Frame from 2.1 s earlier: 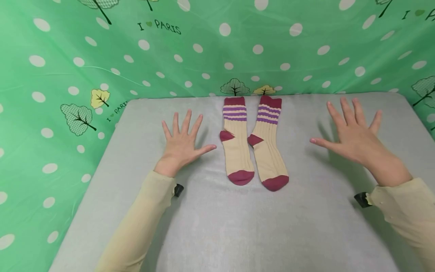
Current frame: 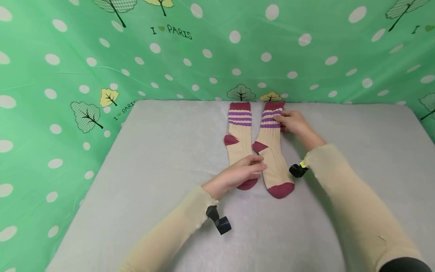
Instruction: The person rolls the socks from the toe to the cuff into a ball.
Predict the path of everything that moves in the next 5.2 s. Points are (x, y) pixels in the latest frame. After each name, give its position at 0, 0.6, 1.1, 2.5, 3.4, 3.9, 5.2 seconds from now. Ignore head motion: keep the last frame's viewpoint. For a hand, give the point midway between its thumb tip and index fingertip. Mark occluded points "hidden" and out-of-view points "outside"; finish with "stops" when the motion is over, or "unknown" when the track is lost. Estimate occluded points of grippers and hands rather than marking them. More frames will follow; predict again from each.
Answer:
beige sock with purple stripes and maroon cuff: (271, 150) (266, 142) (252, 130) (239, 144) stops
left hand: (263, 162) (250, 148) (250, 154) (240, 176) (237, 181) (241, 186) (240, 168)
right hand: (274, 114) (265, 102) (257, 83) (241, 106) (250, 126) (253, 182) (250, 180)

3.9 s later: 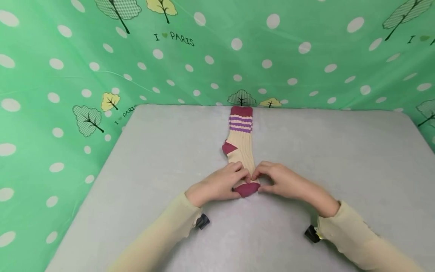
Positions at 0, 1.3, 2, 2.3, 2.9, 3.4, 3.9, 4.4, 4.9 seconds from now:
left hand: (242, 191) (241, 172) (241, 178) (241, 180) (235, 177) (237, 183) (236, 178) (235, 172) (231, 171)
right hand: (253, 186) (250, 184) (248, 180) (249, 181) (251, 176) (249, 182) (250, 179) (249, 173) (249, 171)

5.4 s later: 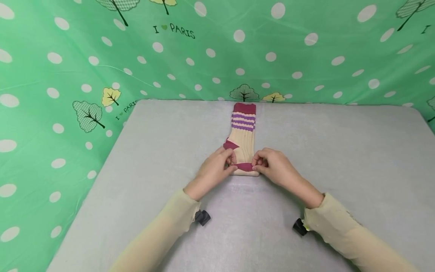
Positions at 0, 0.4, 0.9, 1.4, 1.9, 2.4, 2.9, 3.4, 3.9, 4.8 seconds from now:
left hand: (233, 166) (232, 171) (231, 169) (228, 168) (226, 168) (226, 164) (227, 168) (227, 165) (228, 161) (225, 159)

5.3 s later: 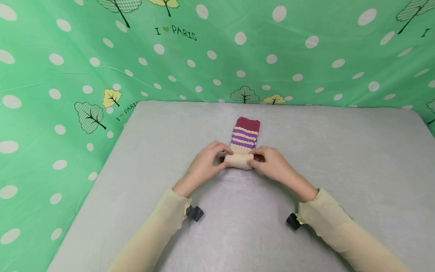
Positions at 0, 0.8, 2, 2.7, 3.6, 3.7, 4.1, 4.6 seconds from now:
left hand: (229, 158) (229, 154) (237, 162) (238, 159) (239, 157) (239, 156) (238, 153) (238, 152)

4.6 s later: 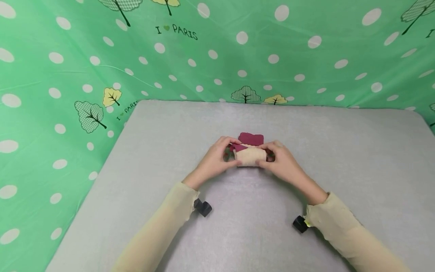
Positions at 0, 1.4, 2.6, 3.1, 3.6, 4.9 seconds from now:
beige sock with purple stripes and maroon cuff: (249, 151) (252, 141) (262, 154) (260, 156) (261, 157) (262, 153)
beige sock with purple stripes and maroon cuff: (249, 153) (252, 141) (262, 154) (260, 156) (261, 157) (262, 153)
left hand: (239, 153) (240, 139) (257, 149) (254, 147) stops
right hand: (256, 156) (255, 142) (270, 149) (271, 154) (274, 154) (263, 154)

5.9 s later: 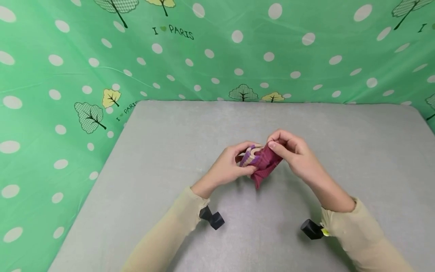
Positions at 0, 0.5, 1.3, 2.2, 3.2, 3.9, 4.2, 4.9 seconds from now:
beige sock with purple stripes and maroon cuff: (260, 160) (263, 163) (263, 164) (251, 146) (250, 141) (248, 144) (246, 142) (250, 143)
beige sock with purple stripes and maroon cuff: (260, 160) (263, 163) (263, 164) (251, 146) (250, 141) (248, 144) (246, 142) (250, 143)
left hand: (258, 158) (261, 162) (263, 161) (248, 143) (232, 137) (237, 140) (237, 137) (241, 139)
right hand: (267, 145) (266, 145) (266, 148) (263, 149) (275, 134) (256, 148) (269, 142) (256, 147)

